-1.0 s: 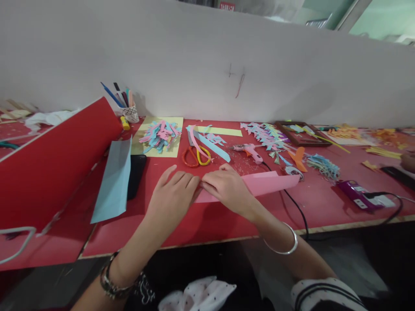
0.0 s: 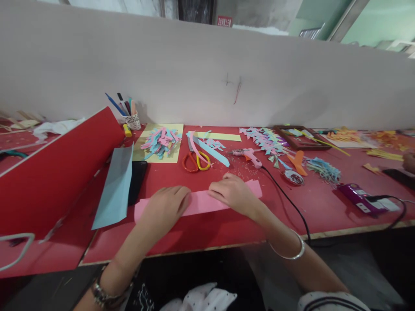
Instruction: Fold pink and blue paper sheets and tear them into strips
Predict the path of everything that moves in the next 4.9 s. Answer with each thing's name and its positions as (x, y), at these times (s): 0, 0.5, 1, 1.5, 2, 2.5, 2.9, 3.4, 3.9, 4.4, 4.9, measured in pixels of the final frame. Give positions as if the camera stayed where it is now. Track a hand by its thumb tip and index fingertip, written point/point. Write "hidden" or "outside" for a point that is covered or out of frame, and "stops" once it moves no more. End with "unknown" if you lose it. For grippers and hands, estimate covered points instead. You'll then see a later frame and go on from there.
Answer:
pink paper sheet: (200, 202) (190, 202) (194, 206) (199, 206) stops
left hand: (185, 194)/(184, 201) (187, 194)/(185, 200) (190, 199)/(191, 206) (194, 202)/(194, 203) (194, 200)/(191, 201) (185, 210)/(190, 197) (199, 229)/(208, 210) (179, 244)/(189, 216) (152, 243)/(158, 228) (208, 237)/(209, 210) (207, 241)/(208, 211)
right hand: (205, 190)/(216, 197) (209, 188)/(215, 194) (221, 184)/(219, 187) (205, 198)/(206, 202) (205, 195)/(207, 197) (206, 195)/(207, 197) (206, 195)/(207, 197) (206, 195)/(208, 199) (206, 195)/(207, 198) (206, 195)/(207, 197) (209, 207)/(213, 193)

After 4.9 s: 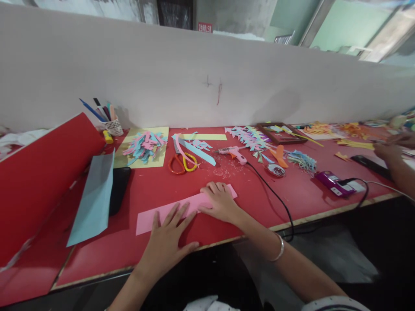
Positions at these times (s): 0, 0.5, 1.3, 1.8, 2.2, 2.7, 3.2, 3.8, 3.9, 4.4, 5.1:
pink paper sheet: (189, 206) (189, 207) (191, 200) (179, 211) (165, 206) (176, 198) (173, 198) (202, 190) (213, 184) (215, 196) (210, 196)
left hand: (196, 241)/(197, 211) (194, 241)/(195, 212) (188, 204)/(190, 207) (182, 195)/(180, 206) (174, 190)/(171, 199) (184, 185)/(180, 190) (188, 188)/(186, 193) (133, 184)/(129, 193) (116, 180)/(112, 189) (190, 193)/(188, 189) (195, 194)/(190, 205)
right hand: (198, 207)/(201, 193) (232, 197)/(232, 183) (205, 201)/(205, 206) (199, 197)/(205, 203) (220, 177)/(216, 177) (207, 179)/(208, 186) (195, 188)/(199, 194) (236, 176)/(245, 184) (243, 177)/(249, 185) (230, 190)/(228, 195) (203, 192)/(201, 196)

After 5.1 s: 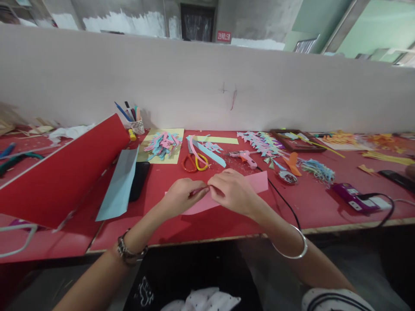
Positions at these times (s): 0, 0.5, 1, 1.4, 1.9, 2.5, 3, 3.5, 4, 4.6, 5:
pink paper sheet: (219, 193) (199, 193) (191, 200) (205, 193) (212, 189) (206, 197) (206, 198) (202, 194) (202, 198) (202, 198) (204, 195)
left hand: (206, 189)/(200, 198) (184, 187)/(178, 197) (198, 190)/(195, 194) (173, 187)/(166, 196) (182, 193)/(185, 188) (190, 200)/(191, 187) (190, 202)/(194, 189) (189, 209)/(197, 203) (189, 208)/(191, 208) (180, 205)/(176, 209) (182, 207)/(177, 211)
right hand: (213, 187)/(211, 191) (247, 177)/(246, 183) (203, 194)/(206, 197) (218, 186)/(223, 194) (220, 194)/(216, 193) (218, 203)/(213, 192) (218, 192)/(214, 196) (216, 205)/(215, 207) (212, 207)/(212, 210) (209, 204)/(213, 206) (200, 204)/(204, 207)

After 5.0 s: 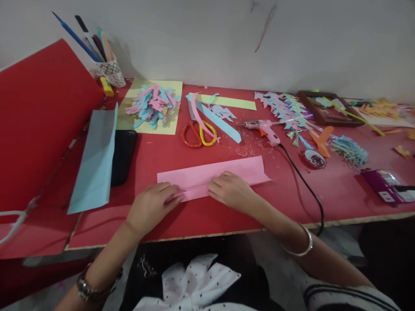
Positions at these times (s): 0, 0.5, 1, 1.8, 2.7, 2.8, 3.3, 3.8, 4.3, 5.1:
left hand: (183, 195)/(178, 197) (177, 191)/(171, 196) (175, 191)/(171, 196) (168, 189)/(170, 191) (189, 222)/(185, 196) (182, 223)/(178, 198) (209, 219)/(204, 193) (218, 223)/(210, 192) stops
right hand: (206, 190)/(210, 192) (206, 186)/(211, 186) (206, 184)/(211, 185) (206, 183)/(210, 185) (205, 184)/(210, 186) (205, 184)/(210, 185) (203, 186)/(207, 187) (232, 179)/(239, 182) (240, 175)/(247, 181) (242, 172)/(247, 178)

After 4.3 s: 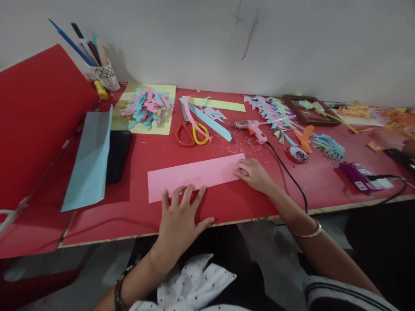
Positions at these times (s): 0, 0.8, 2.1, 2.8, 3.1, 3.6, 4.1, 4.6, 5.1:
pink paper sheet: (199, 175) (198, 175) (197, 175) (200, 176) (200, 176) (199, 175) (194, 184) (194, 189) (192, 190)
left hand: (210, 214)/(203, 186) (209, 214)/(202, 186) (215, 215)/(210, 183) (216, 218)/(210, 185) (215, 217)/(211, 185) (214, 214)/(211, 184) (210, 193)/(208, 184) (210, 190)/(208, 187) (206, 191)/(208, 189)
right hand: (231, 170)/(238, 176) (234, 168)/(238, 174) (234, 169)/(237, 170) (221, 195)/(214, 185) (227, 196)/(219, 183) (252, 187)/(244, 176) (240, 185)/(236, 174) (238, 181)/(240, 184) (239, 178)/(241, 184)

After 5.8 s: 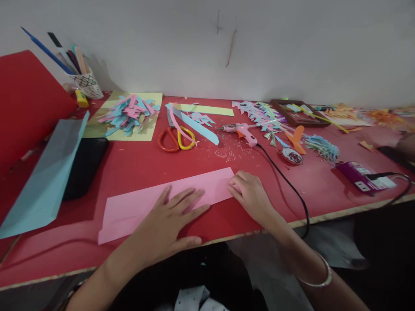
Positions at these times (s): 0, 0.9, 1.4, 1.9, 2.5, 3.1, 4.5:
pink paper sheet: (175, 202) (175, 201) (174, 202) (174, 201) (173, 199) (166, 204) (192, 198)
left hand: (200, 240)/(211, 206) (197, 247)/(208, 205) (197, 246)/(209, 206) (197, 246)/(208, 205) (196, 227)/(207, 202) (209, 201)/(204, 208) unknown
right hand: (228, 185)/(230, 190) (210, 202)/(217, 190) (232, 194)/(233, 187) (242, 191)/(239, 186) (226, 203)/(221, 194) (213, 201)/(213, 208) (237, 197)/(237, 203)

